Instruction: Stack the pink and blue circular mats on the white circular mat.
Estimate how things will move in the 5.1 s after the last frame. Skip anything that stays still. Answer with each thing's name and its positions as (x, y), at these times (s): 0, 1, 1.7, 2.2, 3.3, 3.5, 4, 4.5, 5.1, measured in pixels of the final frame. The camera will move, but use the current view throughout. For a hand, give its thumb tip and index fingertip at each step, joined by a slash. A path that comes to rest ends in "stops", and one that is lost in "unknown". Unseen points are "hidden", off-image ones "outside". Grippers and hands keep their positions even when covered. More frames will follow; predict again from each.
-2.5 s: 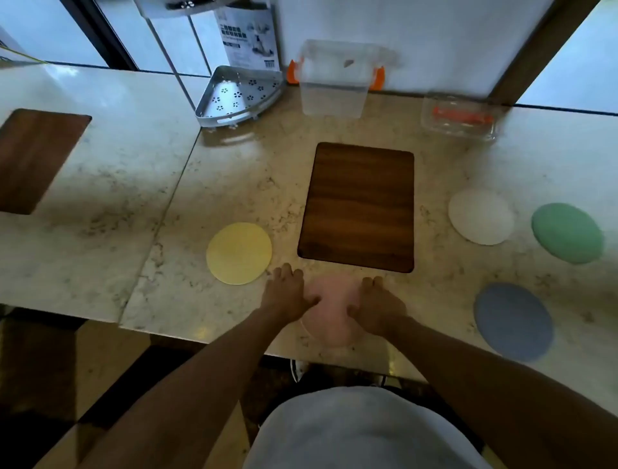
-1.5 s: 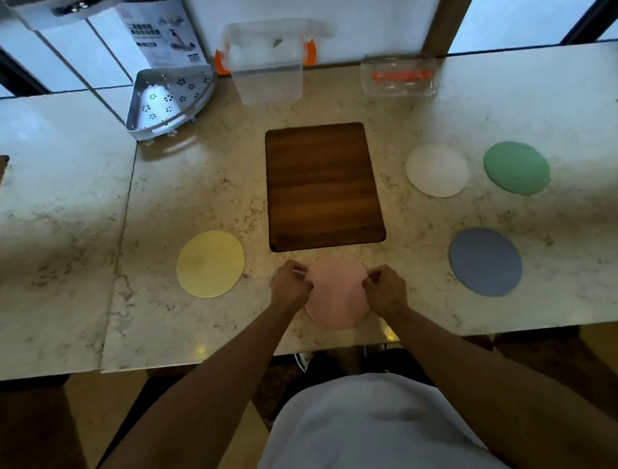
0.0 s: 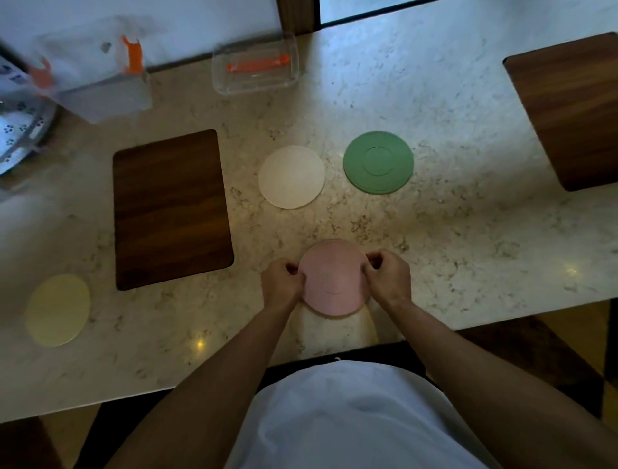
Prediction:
pink circular mat: (334, 278) (332, 277) (299, 237) (287, 181) (291, 172) (290, 169) (289, 171) (289, 172) (320, 161)
left hand: (304, 273)/(304, 270) (304, 269)/(298, 271) (269, 230)/(270, 232) (255, 176)/(258, 175) (257, 168)/(258, 164) (257, 166)/(257, 162) (257, 165)/(257, 167) (262, 171)/(257, 171) (293, 159)/(292, 159)
right hand: (365, 261)/(366, 258) (363, 269)/(364, 270) (327, 226)/(329, 222) (317, 170)/(315, 168) (323, 161)/(322, 159) (324, 158)/(322, 155) (319, 160)/(320, 160) (316, 161)/(315, 169) (349, 148)/(349, 150)

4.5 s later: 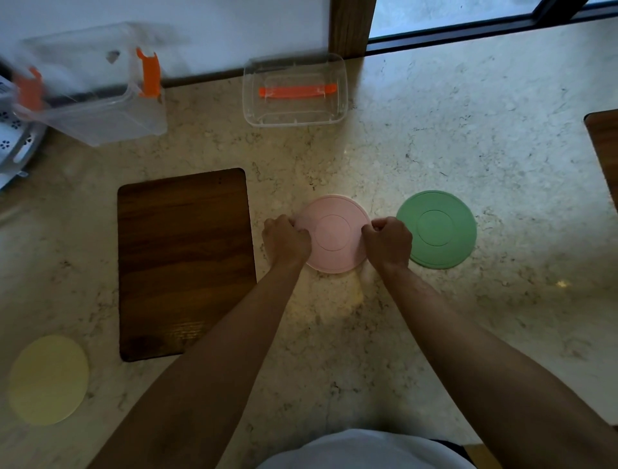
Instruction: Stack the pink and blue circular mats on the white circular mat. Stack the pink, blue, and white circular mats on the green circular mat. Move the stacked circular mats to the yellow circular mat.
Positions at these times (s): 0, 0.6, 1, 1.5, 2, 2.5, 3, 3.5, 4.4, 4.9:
pink circular mat: (332, 234) (373, 230) (433, 228) (439, 229) (438, 228) (442, 229) (441, 257) (358, 306) (55, 398) (22, 399)
left hand: (300, 230)/(292, 226) (342, 227)/(340, 224) (402, 227)/(395, 217) (411, 230)/(402, 220) (405, 225)/(402, 220) (413, 223)/(412, 219) (416, 249)/(412, 244) (317, 306)/(317, 305) (8, 409)/(11, 405) outside
right hand: (367, 226)/(364, 234) (410, 218)/(407, 217) (474, 221)/(469, 220) (479, 222)/(476, 221) (481, 227)/(480, 223) (481, 226)/(475, 228) (483, 251)/(474, 246) (392, 287)/(385, 291) (93, 373)/(99, 370) (60, 378)/(55, 380)

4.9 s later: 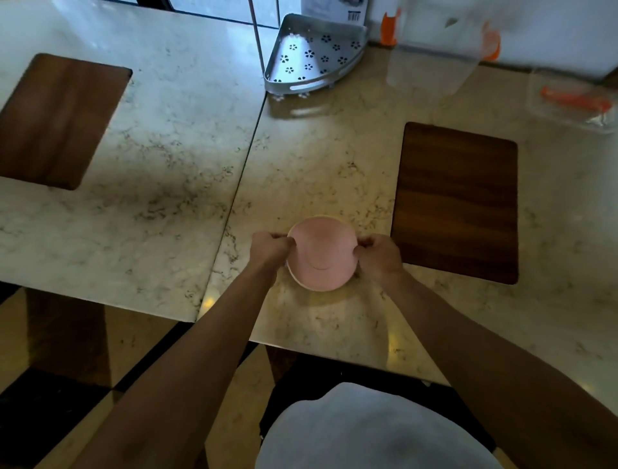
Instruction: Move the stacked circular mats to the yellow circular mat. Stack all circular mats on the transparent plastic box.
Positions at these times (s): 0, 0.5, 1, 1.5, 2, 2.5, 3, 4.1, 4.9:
pink circular mat: (323, 253) (324, 253) (322, 254) (324, 254) (324, 254) (342, 259) (396, 243) (460, 18) (425, 38)
left hand: (291, 247)/(294, 247) (293, 246)/(296, 239) (288, 244)/(292, 245) (297, 245)/(290, 242) (299, 238)/(289, 234) (323, 238)/(321, 238) (401, 218)/(395, 222) outside outside
right hand: (356, 248)/(352, 249) (360, 246)/(357, 245) (361, 240)/(359, 249) (358, 239)/(360, 253) (356, 238)/(357, 239) (376, 252)/(374, 255) (451, 236)/(452, 239) outside (477, 11)/(479, 7)

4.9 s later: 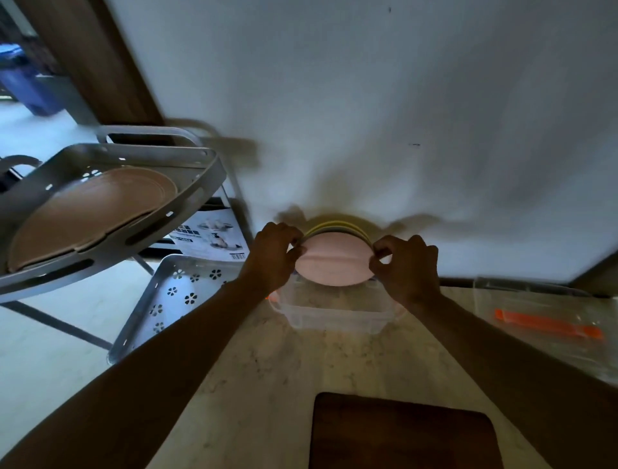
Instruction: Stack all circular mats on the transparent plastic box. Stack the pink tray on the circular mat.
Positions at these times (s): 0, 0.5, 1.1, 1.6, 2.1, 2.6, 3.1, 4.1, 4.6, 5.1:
pink circular mat: (334, 258) (335, 263) (334, 263) (334, 260) (323, 270) (335, 267) stops
yellow circular mat: (335, 224) (337, 227) (335, 228) (335, 226) (303, 238) (326, 232) (326, 232) hidden hidden hidden
pink round tray with lettering: (92, 215) (92, 215) (92, 215) (92, 215) (92, 215) (127, 199) (135, 202) (111, 195) (236, 322) (319, 271)
left hand: (302, 247)/(299, 243) (304, 244)/(300, 242) (304, 244)/(300, 235) (304, 243)/(296, 228) (227, 295)/(225, 244) (7, 281)/(8, 230) (46, 245)/(74, 241) unknown
right hand: (372, 255)/(375, 249) (372, 257)/(376, 252) (372, 247)/(378, 240) (362, 257)/(372, 236) (280, 267)/(304, 239) (76, 271)/(123, 292) (76, 227)/(104, 249) unknown

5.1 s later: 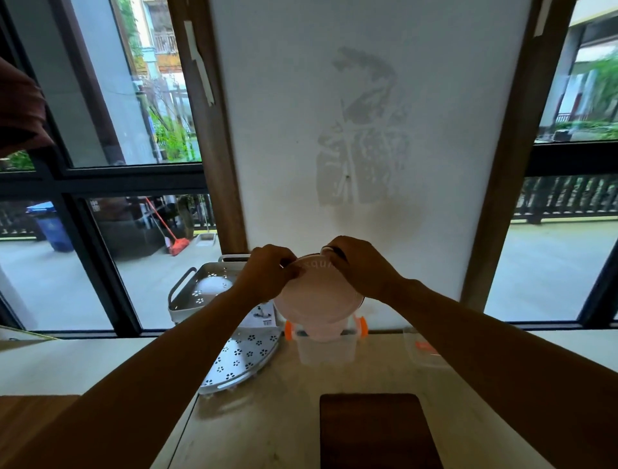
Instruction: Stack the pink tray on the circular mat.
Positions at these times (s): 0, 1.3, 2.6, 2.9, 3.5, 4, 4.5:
pink round tray with lettering: (320, 290) (325, 311) (325, 327) stops
left hand: (300, 266)/(300, 266) (304, 291)/(304, 295) (311, 310)/(307, 304) (310, 312)/(308, 305) (310, 312)/(306, 309) (315, 316)/(311, 312) (316, 315)/(312, 309)
right hand: (328, 249)/(327, 257) (339, 292)/(341, 293) (337, 311)/(340, 303) (338, 313)/(338, 305) (335, 310)/(337, 305) (335, 317)/(337, 309) (338, 312)/(339, 308)

